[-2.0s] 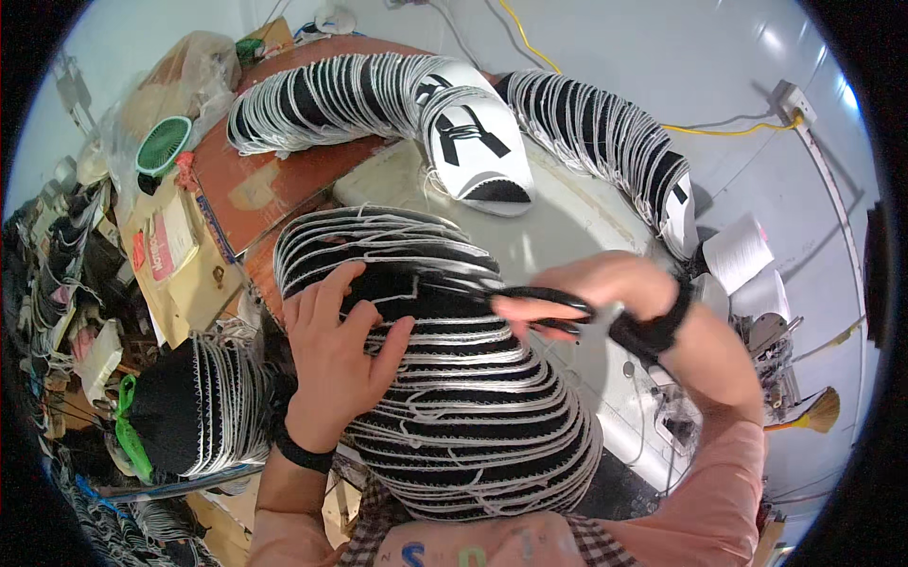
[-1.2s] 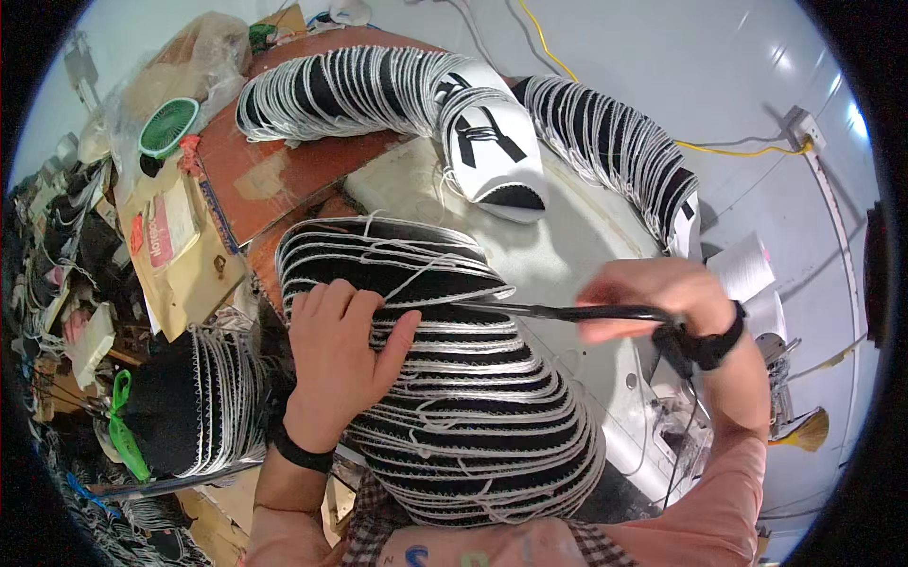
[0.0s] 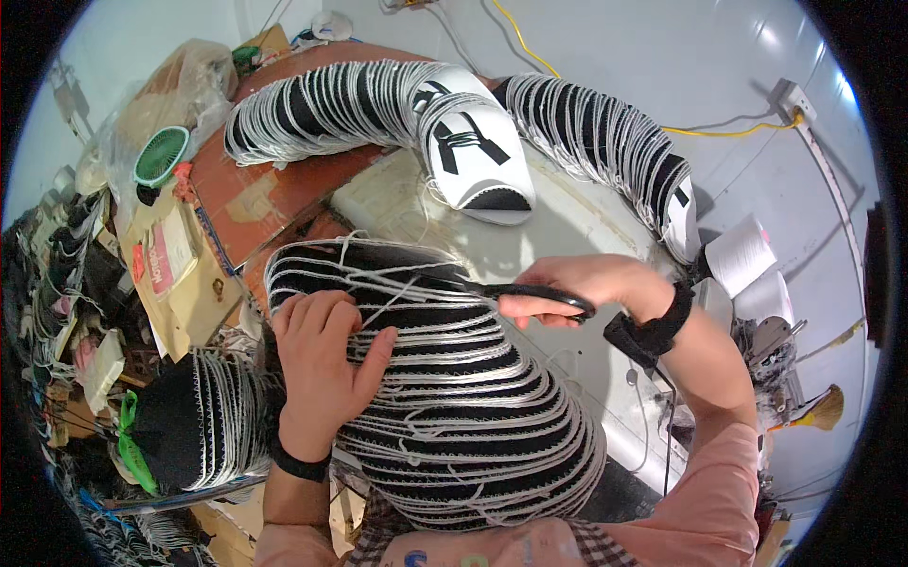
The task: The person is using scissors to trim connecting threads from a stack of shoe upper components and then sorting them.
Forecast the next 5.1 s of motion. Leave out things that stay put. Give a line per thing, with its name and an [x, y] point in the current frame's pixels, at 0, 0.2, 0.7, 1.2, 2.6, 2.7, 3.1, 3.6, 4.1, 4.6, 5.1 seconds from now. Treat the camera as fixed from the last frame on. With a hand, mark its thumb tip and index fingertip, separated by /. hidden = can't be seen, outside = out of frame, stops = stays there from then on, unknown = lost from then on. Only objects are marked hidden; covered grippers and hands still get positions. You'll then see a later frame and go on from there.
black scissors: [504, 291] [549, 277] [506, 309] [564, 288] [459, 285] [453, 287] [454, 291] [500, 263] [425, 266] [608, 350] [549, 481]
left hand: [387, 332]/[357, 331] [387, 333]/[360, 330] [383, 334]/[366, 323] [396, 326]/[362, 309] [387, 341]/[373, 313] [385, 331]/[363, 297] [394, 331]/[363, 294] [391, 313]/[358, 277] [381, 306]/[354, 313] [247, 288]/[247, 272] [260, 285]/[301, 263]
right hand: [503, 308]/[541, 332] [548, 307]/[586, 315] [491, 330]/[552, 342] [560, 323]/[596, 322] [449, 316]/[488, 309] [447, 325]/[481, 310] [441, 320]/[482, 305] [489, 283]/[533, 296] [407, 277]/[473, 301] [586, 387]/[605, 371] [519, 500]/[540, 467]

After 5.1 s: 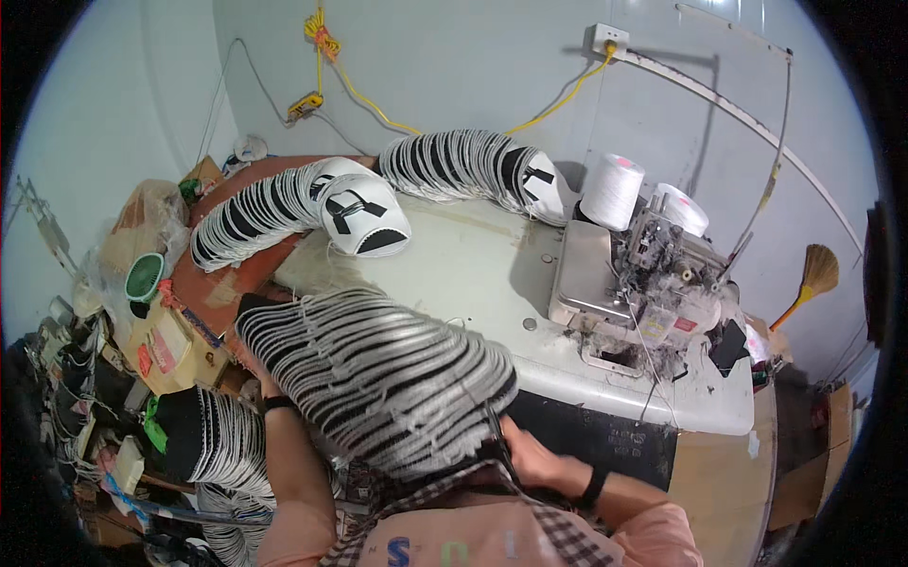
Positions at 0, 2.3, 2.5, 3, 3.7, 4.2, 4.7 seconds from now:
black scissors: [499, 437] [420, 55] [404, 115] [392, 115] [420, 224] [388, 270] [411, 278]
long stack of black and white shoe uppers: [383, 380] [366, 87] [383, 139] [375, 127] [382, 134] stops
long stack of black and white shoe uppers: [270, 210] [270, 210] [270, 210] [276, 208] [266, 230] [268, 220] [274, 216]
short stack of black and white shoe uppers: [363, 214] [363, 214] [363, 214] [362, 211] [345, 233] [328, 240] [340, 242]
white shoe upper with handwritten 42: hidden [462, 82] [453, 134] [441, 129] [428, 132] stops
left hand: [237, 340]/[261, 319] [314, 115]/[317, 114] [343, 162]/[339, 165] [354, 191]/[337, 189] [296, 229]/[290, 225] [305, 239]/[297, 220] [306, 235]/[336, 222]
right hand: [478, 461]/[486, 427] [399, 63]/[411, 72] [390, 120]/[408, 121] [377, 124]/[399, 125] [398, 232]/[424, 228] [381, 278]/[393, 262] [399, 289]/[412, 270]

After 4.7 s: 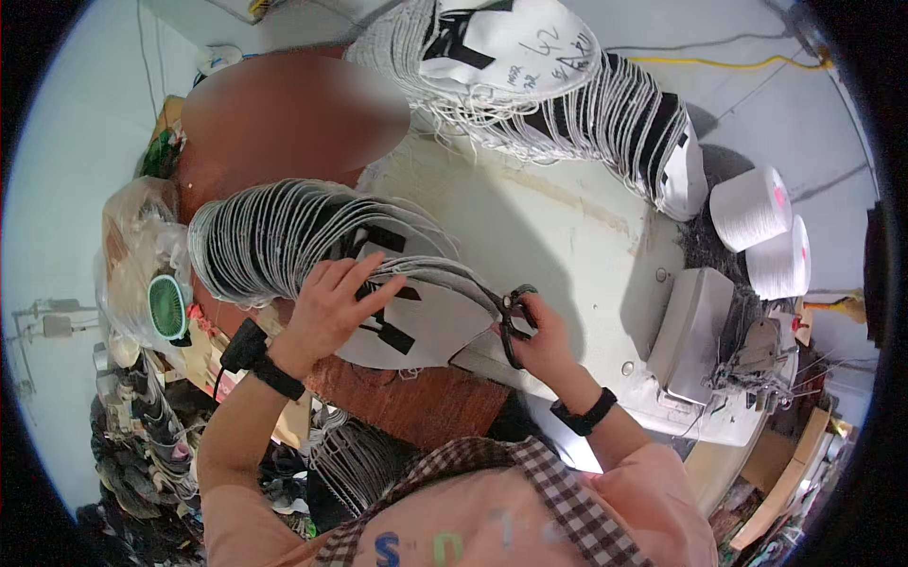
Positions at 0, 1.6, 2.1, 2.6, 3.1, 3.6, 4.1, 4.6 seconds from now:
black scissors: [508, 312] [541, 353] [535, 356] [481, 361] [520, 362] [511, 346] [466, 300] [506, 320]
long stack of black and white shoe uppers: [291, 238] [320, 238] [313, 237] [313, 234] [305, 237] [302, 241] [321, 222] [320, 226]
short stack of black and white shoe uppers: [418, 315] [405, 356] [404, 357] [404, 356] [396, 368] [394, 371] [411, 331] [408, 348]
left hand: [360, 297]/[401, 279] [355, 355]/[343, 338] [367, 357]/[344, 326] [370, 361]/[355, 310] [334, 356]/[335, 336] [332, 357]/[340, 336] [364, 295]/[376, 270] [344, 312]/[361, 294]
right hand: [495, 329]/[508, 299] [541, 374]/[550, 390] [527, 371]/[540, 385] [469, 371]/[479, 376] [531, 362]/[527, 399] [513, 338]/[519, 373] [458, 305]/[475, 341] [504, 331]/[517, 353]

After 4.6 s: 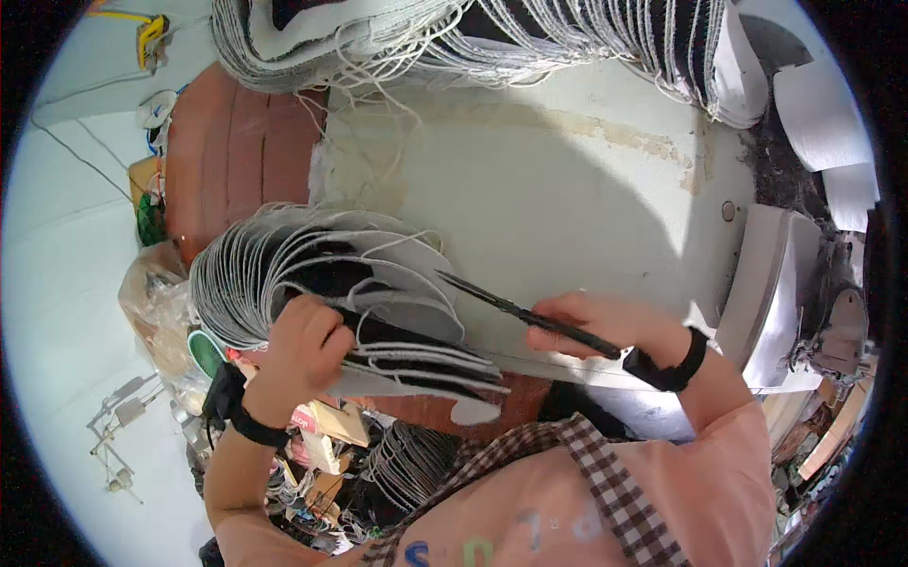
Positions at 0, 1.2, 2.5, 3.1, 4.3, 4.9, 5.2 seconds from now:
black scissors: [528, 315] [450, 327] [503, 316] [479, 339] [671, 311] [681, 306] [620, 251]
long stack of black and white shoe uppers: [284, 262] [285, 257] [279, 259] [271, 265] [271, 282] stops
short stack of black and white shoe uppers: [418, 369] [414, 377] [410, 358] [397, 379] [569, 226] stops
white shoe upper with handwritten 42: [340, 17] [340, 17] [340, 17] [340, 17] outside [321, 292] [375, 322]
left hand: [337, 351]/[345, 332] [341, 357]/[337, 339] [330, 347]/[322, 322] [337, 390]/[337, 381] outside/[261, 5] [228, 274]/[216, 280] [461, 332]/[414, 293]
right hand: [523, 340]/[550, 349] [442, 344]/[458, 366] [491, 347]/[508, 330] [464, 375]/[490, 351] [652, 324]/[661, 318] [656, 313]/[670, 304] [575, 287]/[601, 258]

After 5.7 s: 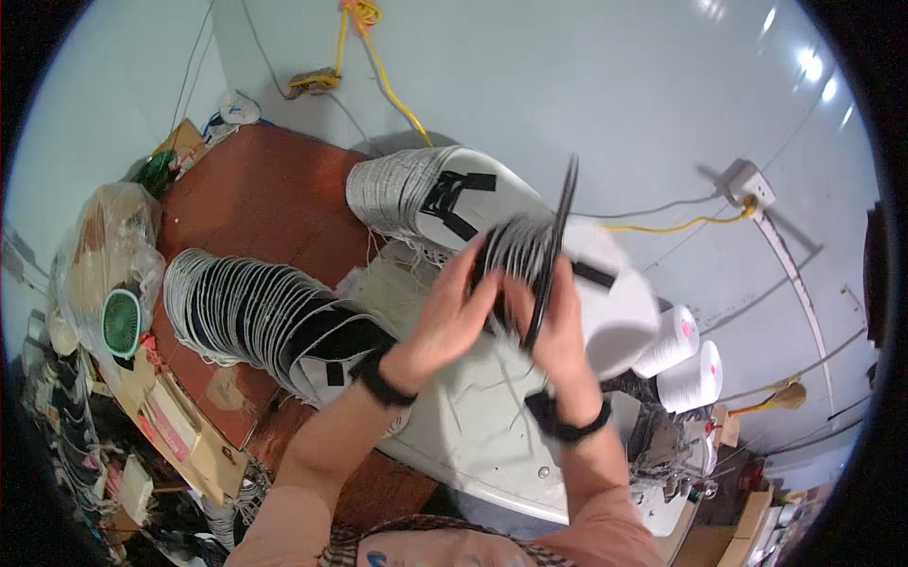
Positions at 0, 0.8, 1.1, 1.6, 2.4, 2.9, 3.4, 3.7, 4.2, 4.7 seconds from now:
black scissors: [548, 262] [493, 209] [400, 357] [324, 321] [412, 478] outside [545, 556] [460, 535] [418, 514] [449, 527]
long stack of black and white shoe uppers: [270, 319] [270, 319] [268, 316] [263, 314] [348, 404] [485, 523] [500, 483] [394, 472] [371, 474] [396, 506]
short stack of black and white shoe uppers: [553, 291] [504, 163] stops
white shoe upper with handwritten 42: [340, 376] [340, 376] [333, 387] [317, 328] [473, 516] outside outside outside [483, 546] [507, 562]
left hand: [494, 277]/[483, 239] [170, 307]/[147, 305] [183, 283]/[169, 289] [190, 305]/[182, 289] [275, 395]/[254, 369] [362, 466]/[327, 441] [372, 453]/[343, 424] [303, 451]/[278, 427] [341, 494]/[310, 473] [435, 553]/[440, 551]
right hand: [511, 281]/[526, 267] [470, 232]/[474, 223] [374, 356]/[377, 348] [288, 338]/[305, 320] [375, 502]/[366, 463] outside/[490, 543] [500, 554]/[509, 523] [445, 543]/[443, 524] [402, 526]/[402, 497] [432, 541]/[438, 511]

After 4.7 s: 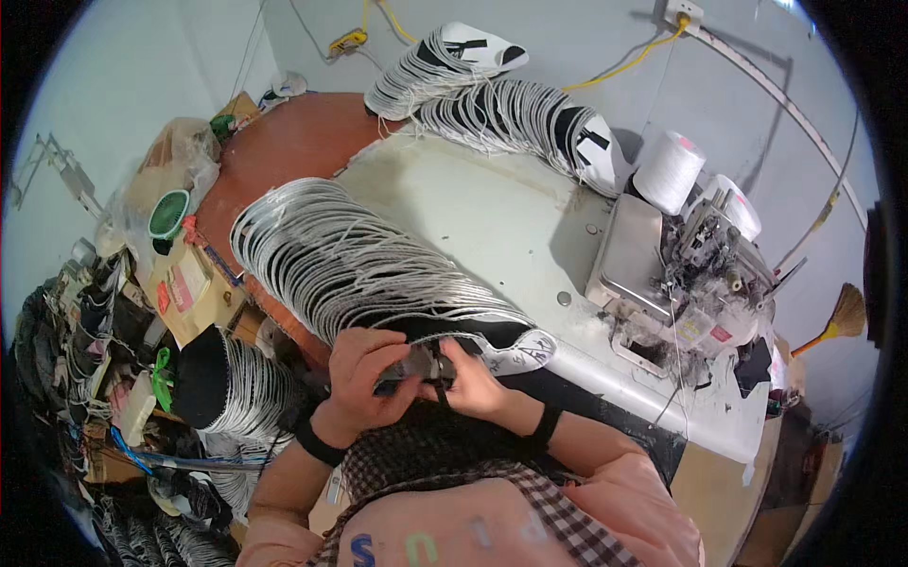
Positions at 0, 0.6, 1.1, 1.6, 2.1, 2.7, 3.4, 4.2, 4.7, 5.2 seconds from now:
black scissors: [441, 376] [545, 372] [535, 381] [545, 391] [551, 380] [546, 378] [506, 360] [514, 361] [519, 353] [498, 343]
white shoe upper with handwritten 42: [499, 352] [455, 372] [452, 403] [462, 387] [458, 399] [457, 410] [452, 421] [440, 432] stops
left hand: [403, 364]/[403, 339] [383, 373]/[389, 353] [378, 376]/[382, 369] [393, 361]/[416, 327] [387, 366]/[403, 347] [392, 369]/[394, 351] [390, 370]/[391, 352] [381, 370]/[388, 348] [378, 367]/[385, 345] [382, 369]/[386, 307]
right hand: [415, 391]/[428, 349] [545, 405]/[573, 376] [534, 400]/[571, 398] [551, 423]/[565, 402] [554, 402]/[577, 407] [534, 401]/[554, 383] [486, 376]/[517, 380] [485, 372]/[519, 381] [491, 364]/[533, 376] [470, 349]/[510, 365]

